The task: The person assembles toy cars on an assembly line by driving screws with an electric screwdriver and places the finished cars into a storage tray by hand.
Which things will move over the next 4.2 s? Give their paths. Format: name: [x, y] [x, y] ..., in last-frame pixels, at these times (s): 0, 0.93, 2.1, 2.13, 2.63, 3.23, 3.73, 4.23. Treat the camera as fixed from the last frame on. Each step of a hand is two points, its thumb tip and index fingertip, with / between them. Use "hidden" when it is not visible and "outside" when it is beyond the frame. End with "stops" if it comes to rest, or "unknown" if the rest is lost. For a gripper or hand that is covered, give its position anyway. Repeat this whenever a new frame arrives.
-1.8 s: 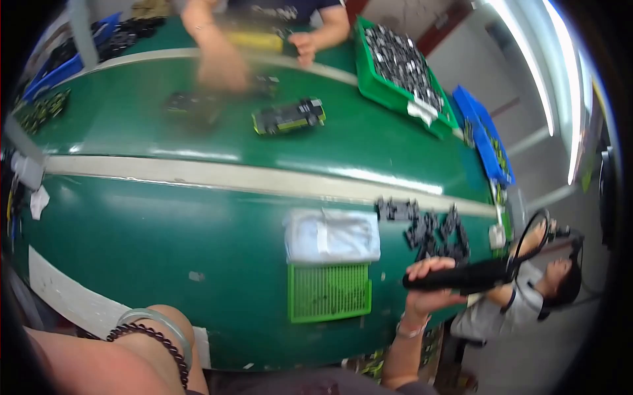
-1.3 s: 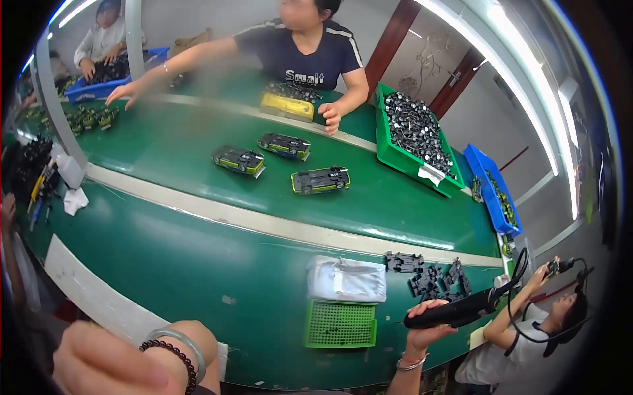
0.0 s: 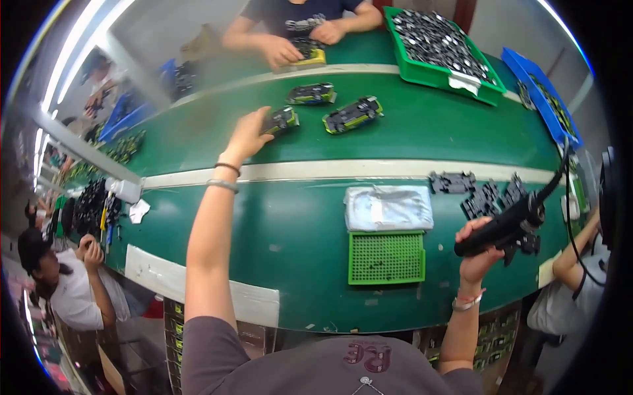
black electric screwdriver: [502, 227] [504, 221] [490, 239] [490, 239] [488, 228] [492, 163] [472, 145] [499, 232]
lime green and black toy car: [276, 122] [391, 204] stops
left hand: [268, 136]/[268, 107] [382, 226]/[399, 202] stops
right hand: [504, 257]/[477, 222] [500, 257]/[470, 224] [493, 279]/[443, 232] [492, 279]/[443, 233] [495, 271]/[444, 226] [498, 203]/[446, 166] [478, 176]/[431, 165] [513, 273]/[454, 222]

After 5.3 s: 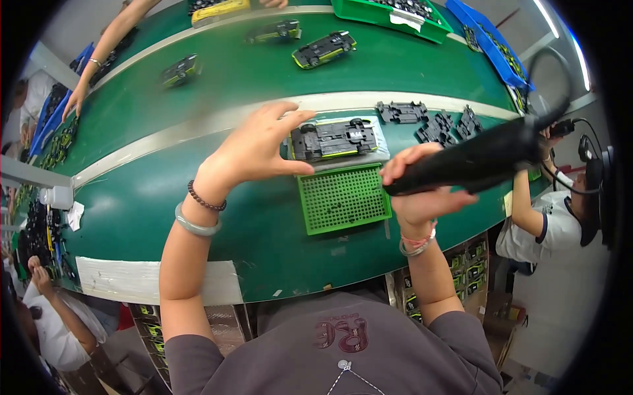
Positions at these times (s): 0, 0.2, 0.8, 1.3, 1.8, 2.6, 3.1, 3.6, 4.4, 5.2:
black electric screwdriver: [467, 161] [473, 104] [354, 58] [330, 52] [335, 56] [466, 159] [467, 162] [464, 158] [467, 161] [430, 168]
lime green and black toy car: [333, 140] [331, 138] [332, 142] [332, 143] [332, 138] [202, 93] [299, 73] [171, 106] [171, 106] [108, 222]
left hand: [307, 163]/[313, 109] [297, 167]/[291, 126] [303, 166]/[301, 127] [303, 168]/[295, 136] [304, 162]/[300, 124] [216, 92]/[212, 73] [314, 76]/[314, 70] [145, 96]/[146, 85] [199, 76]/[196, 67] [133, 277]/[103, 274]
right hand: [483, 205]/[412, 154] [504, 168]/[400, 101] [385, 106]/[306, 92] [342, 101]/[291, 102] [368, 93]/[303, 90] [474, 190]/[430, 161] [476, 193]/[432, 163] [474, 188]/[432, 160] [476, 187]/[435, 158] [425, 136]/[390, 128]

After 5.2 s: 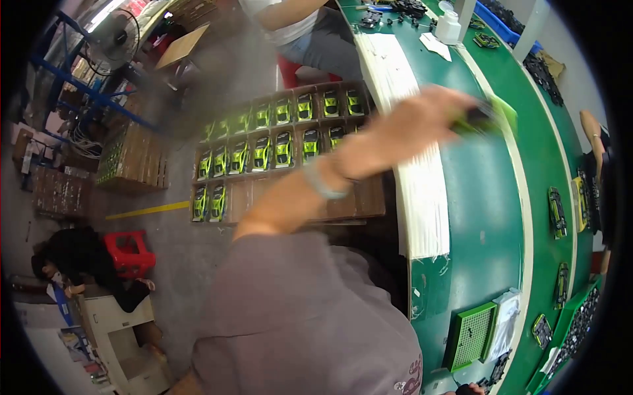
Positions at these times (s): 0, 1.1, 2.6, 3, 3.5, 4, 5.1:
black electric screwdriver: [465, 390] outside outside outside outside outside hidden
lime green and black toy car: [557, 212] [557, 212] [507, 332] [508, 332] [508, 334] [509, 334] [514, 337]
left hand: [447, 140]/[459, 107] [485, 155]/[488, 143] [493, 322]/[508, 331] [495, 325]/[509, 329] [496, 325]/[509, 331] [497, 325]/[510, 330] [497, 339]/[512, 340]
right hand: [492, 383]/[495, 357] outside outside/[478, 386] outside/[488, 394] outside/[483, 380] outside/[487, 375] outside/[530, 374]

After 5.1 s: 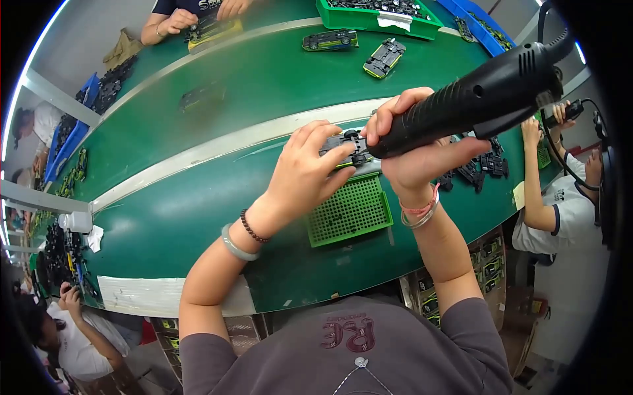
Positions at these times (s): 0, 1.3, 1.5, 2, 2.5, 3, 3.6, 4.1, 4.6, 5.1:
black electric screwdriver: [465, 102] [446, 83] [437, 82] [435, 79] [421, 71] [417, 74] [449, 91] [466, 174] [456, 168] [447, 96]
lime green and black toy car: [342, 151] [339, 152] [340, 153] [340, 152] [340, 153] [340, 153] [340, 153] [339, 153] [340, 151] [329, 153]
left hand: [349, 170]/[350, 146] [325, 175]/[333, 147] stops
right hand: [494, 157]/[400, 103] [464, 126]/[393, 97] [452, 122]/[386, 99] [451, 121]/[383, 97] [432, 104]/[374, 99] [433, 106]/[373, 103] [468, 126]/[390, 106] [483, 216]/[416, 174] [465, 210]/[404, 173] [490, 160]/[368, 101]

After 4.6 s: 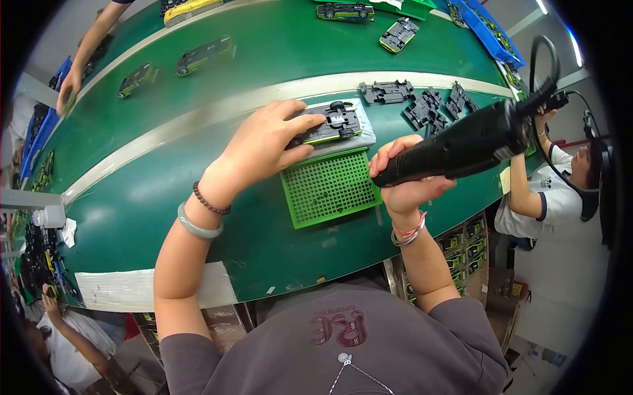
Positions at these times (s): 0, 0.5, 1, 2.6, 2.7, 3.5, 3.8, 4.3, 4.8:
black electric screwdriver: [453, 146] [460, 66] [333, 34] [463, 132] [463, 132] [458, 130] [460, 127] [467, 120] [445, 110]
lime green and black toy car: [323, 124] [312, 127] [318, 128] [223, 79] [233, 76] [233, 76] [152, 113] [169, 278] [213, 372]
left hand: [304, 150]/[319, 118] [277, 155]/[272, 115] [283, 155]/[281, 114] [227, 62]/[224, 45] [234, 52]/[230, 37] [201, 78]/[206, 62] [147, 114]/[148, 101] [58, 188]/[48, 176] [209, 376]/[215, 382]
right hand: [463, 191]/[395, 149] [502, 139]/[366, 64] [355, 80]/[279, 79] [472, 158]/[425, 137] [472, 160]/[425, 137] [464, 160]/[427, 129] [470, 151]/[430, 125] [486, 137]/[437, 113] [470, 106]/[427, 96]

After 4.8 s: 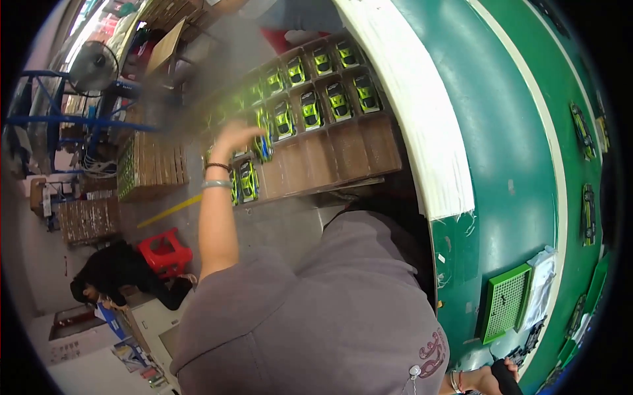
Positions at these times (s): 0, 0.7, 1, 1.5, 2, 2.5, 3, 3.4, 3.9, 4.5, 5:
black electric screwdriver: [507, 380] [507, 392] [504, 392] [501, 393] [503, 392] outside outside outside outside outside hidden
lime green and black toy car: [263, 135] [272, 169] hidden hidden hidden hidden hidden hidden hidden hidden hidden
lime green and black toy car: [583, 131] [583, 131] [583, 131] [583, 131] [583, 148] [544, 303] stops
left hand: [261, 133]/[250, 137] [269, 163]/[259, 167] [288, 118]/[272, 121] [580, 150]/[593, 149] [574, 143]/[594, 143] [533, 292]/[558, 300] [528, 295]/[543, 305] stops
right hand: outside/[519, 366] outside/[509, 384] outside/[511, 365] outside/[505, 368] outside/[505, 365] outside/[506, 366] outside/[509, 365] outside/[518, 374] outside/[515, 359] outside/[521, 365] unknown

